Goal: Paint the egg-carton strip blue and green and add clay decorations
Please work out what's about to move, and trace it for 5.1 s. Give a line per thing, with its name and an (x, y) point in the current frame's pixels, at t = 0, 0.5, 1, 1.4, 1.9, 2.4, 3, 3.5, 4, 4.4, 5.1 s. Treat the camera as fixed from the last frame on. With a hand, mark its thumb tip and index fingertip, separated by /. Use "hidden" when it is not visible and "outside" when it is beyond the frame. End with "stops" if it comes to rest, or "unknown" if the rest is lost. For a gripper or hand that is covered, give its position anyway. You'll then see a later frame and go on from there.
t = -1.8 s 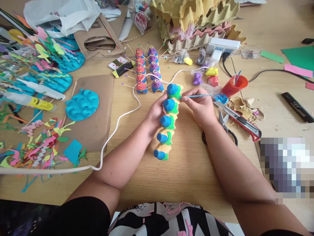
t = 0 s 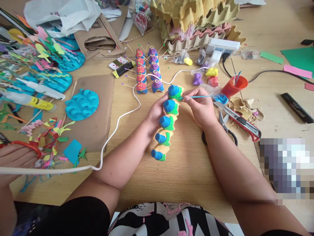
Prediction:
right hand: (183, 97)/(188, 99) (183, 97)/(188, 98) (184, 97)/(188, 97) (185, 96)/(188, 96) (185, 97)/(188, 96) (185, 96)/(188, 97) (184, 94)/(189, 95) (185, 94)/(188, 96) (185, 94)/(190, 94) (187, 92)/(191, 95) (186, 92)/(191, 95)

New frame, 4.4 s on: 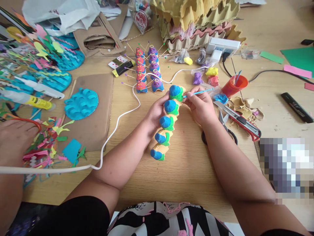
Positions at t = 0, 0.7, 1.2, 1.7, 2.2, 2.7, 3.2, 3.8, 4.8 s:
left hand: (170, 89)/(180, 92) (170, 89)/(176, 95) (170, 89)/(178, 94) (170, 90)/(177, 95) (170, 91)/(177, 96) (170, 90)/(176, 98) (169, 88)/(175, 94) (169, 89)/(176, 95) (172, 91)/(177, 100)
right hand: (188, 91)/(191, 94) (187, 91)/(191, 94) (186, 92)/(191, 94) (187, 92)/(190, 93) (187, 92)/(190, 93) (186, 94)/(188, 92) (186, 94)/(189, 95) (186, 94)/(190, 97) (181, 96)/(187, 97)

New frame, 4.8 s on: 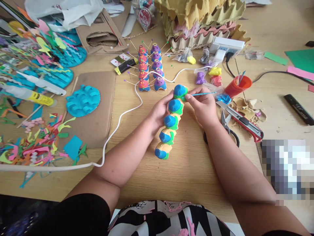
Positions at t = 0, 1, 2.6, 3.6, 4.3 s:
left hand: (174, 90)/(180, 99) (175, 90)/(182, 95) (166, 84)/(178, 93) (166, 84)/(178, 93) (167, 87)/(177, 93)

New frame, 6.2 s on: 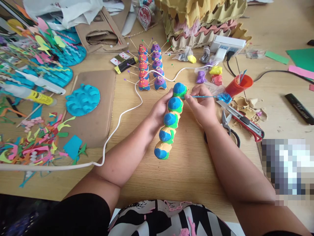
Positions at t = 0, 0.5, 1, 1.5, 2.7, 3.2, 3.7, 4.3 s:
blue and green egg-carton strip: (171, 121) (170, 121) (170, 120) (171, 121) (172, 122) (177, 122) stops
left hand: (177, 84)/(177, 98) (176, 85)/(179, 98) (177, 84)/(179, 98) (177, 84)/(180, 96) (177, 84)/(182, 94) stops

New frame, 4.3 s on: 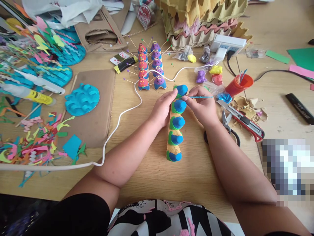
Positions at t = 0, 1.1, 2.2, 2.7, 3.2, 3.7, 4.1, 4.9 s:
left hand: (177, 82)/(181, 92) (171, 79)/(180, 90) (164, 79)/(178, 89) (176, 82)/(179, 88) (174, 83)/(182, 88) stops

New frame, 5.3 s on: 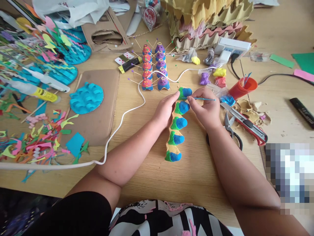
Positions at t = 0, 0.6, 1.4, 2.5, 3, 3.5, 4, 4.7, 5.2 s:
left hand: (181, 88)/(185, 87) (181, 88)/(185, 86) (182, 92)/(184, 95) (180, 89)/(188, 91) (184, 93)/(186, 97) (184, 92)/(186, 98) stops

